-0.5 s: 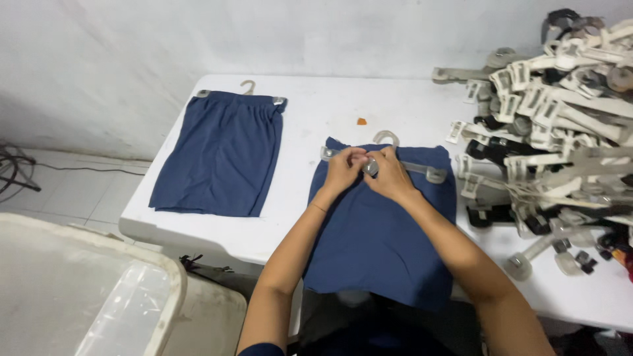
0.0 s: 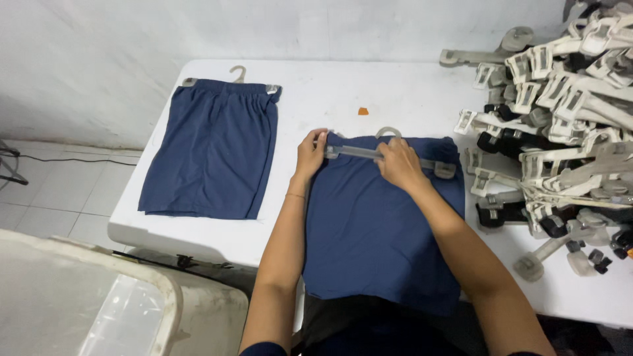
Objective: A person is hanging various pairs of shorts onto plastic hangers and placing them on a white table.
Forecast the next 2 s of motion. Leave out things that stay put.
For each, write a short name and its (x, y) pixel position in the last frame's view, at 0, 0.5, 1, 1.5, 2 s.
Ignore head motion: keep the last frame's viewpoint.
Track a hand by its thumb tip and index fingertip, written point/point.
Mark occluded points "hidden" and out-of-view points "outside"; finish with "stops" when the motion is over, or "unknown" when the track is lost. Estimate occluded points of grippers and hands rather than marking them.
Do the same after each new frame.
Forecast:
translucent plastic clip hanger: (390, 156) (403, 118) (398, 122) (380, 124) (379, 124)
left hand: (323, 133)/(325, 128) (339, 135)/(335, 123) (335, 127)/(329, 122) (325, 126)/(322, 125) (325, 123)/(322, 115)
right hand: (379, 162)/(379, 153) (388, 126)/(392, 116) (385, 129)/(386, 120) (395, 124)/(396, 131) (429, 128)/(434, 117)

